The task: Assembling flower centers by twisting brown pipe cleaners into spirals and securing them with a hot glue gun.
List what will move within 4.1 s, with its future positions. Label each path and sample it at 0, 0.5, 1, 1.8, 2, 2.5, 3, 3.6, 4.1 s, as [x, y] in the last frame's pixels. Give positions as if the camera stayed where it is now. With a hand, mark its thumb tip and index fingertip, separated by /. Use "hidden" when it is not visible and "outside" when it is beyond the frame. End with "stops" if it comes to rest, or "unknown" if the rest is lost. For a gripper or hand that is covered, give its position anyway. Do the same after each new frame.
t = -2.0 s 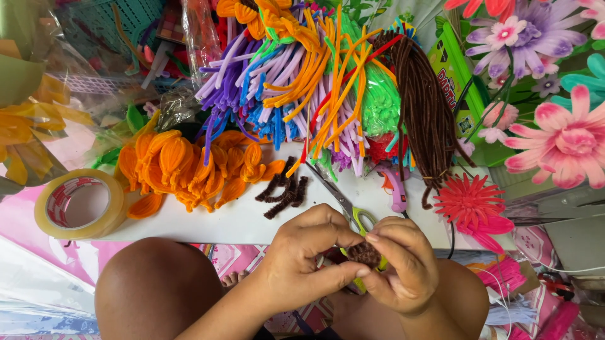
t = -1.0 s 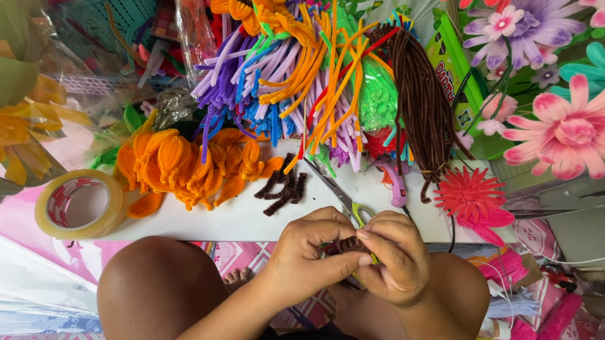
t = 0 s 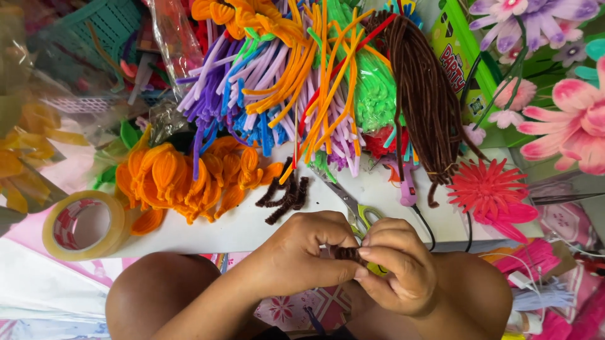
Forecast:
brown pipe cleaner spiral: [347, 254] [355, 232] [347, 250] [354, 246] [354, 246] [349, 244] [350, 241] [350, 243] [354, 240]
left hand: [352, 271]/[352, 265] [344, 246]/[353, 237] [340, 261]/[343, 259] [352, 265]/[351, 245] [354, 264]/[349, 253] [349, 261]/[344, 254] [345, 255]/[343, 250] [343, 255]/[349, 239] [348, 256]/[351, 230]
right hand: [354, 266]/[362, 251] [355, 243]/[369, 224] [358, 262]/[359, 238] [361, 259]/[359, 235] [357, 259]/[359, 235] [358, 256]/[357, 233] [356, 254]/[356, 231] [353, 256]/[356, 232] [361, 257]/[362, 227]

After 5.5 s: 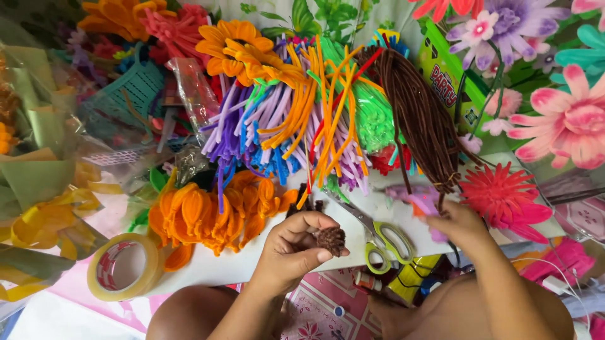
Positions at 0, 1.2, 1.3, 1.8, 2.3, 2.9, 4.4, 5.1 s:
brown pipe cleaner spiral: [331, 240] [341, 262] [341, 261] [337, 260] [259, 230] [277, 225] [298, 224] [244, 209]
pink hot glue gun: [423, 205] [445, 324] [445, 325] [442, 323] [423, 211] [402, 204] stops
short brown pipe cleaner piece: [319, 206] [319, 206] [319, 206] [319, 206] [319, 206] [305, 215] [335, 237] [321, 230]
left hand: [328, 256]/[332, 227] [335, 279]/[344, 250] [334, 278]/[343, 249] [328, 278]/[338, 248] [254, 250]/[258, 212] [273, 245]/[275, 211] [295, 238]/[302, 214] [234, 230]/[238, 197]
right hand: [427, 224]/[429, 218] outside/[433, 307] outside/[432, 307] outside/[430, 305] [432, 219]/[426, 213] [320, 239]/[314, 232] [361, 239]/[345, 226] [343, 247]/[333, 229]

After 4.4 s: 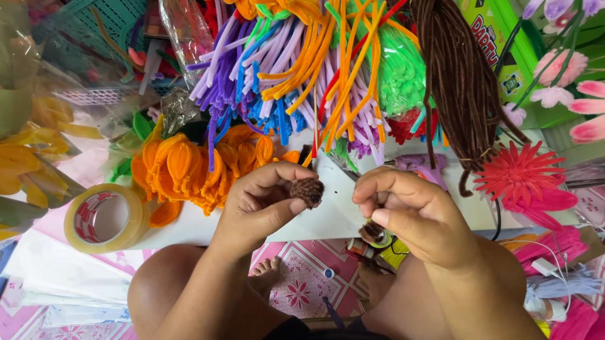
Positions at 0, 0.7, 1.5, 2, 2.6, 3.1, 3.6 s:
brown pipe cleaner spiral: [306, 192] [243, 172] [203, 175] [209, 167] [219, 160] [248, 165] [317, 200]
short brown pipe cleaner piece: hidden hidden hidden [301, 187] [308, 178] [313, 195] [382, 212]
left hand: [302, 207]/[311, 181] [231, 195]/[237, 156] [190, 194]/[201, 154] [200, 189]/[208, 150] [216, 180]/[216, 144] [244, 183]/[247, 151] [310, 213]/[319, 188]
right hand: [380, 215]/[363, 198] [349, 214]/[340, 194] [289, 181]/[296, 174] [299, 197]/[294, 170] [300, 186]/[305, 169] [309, 206]/[308, 191] [373, 218]/[359, 204]

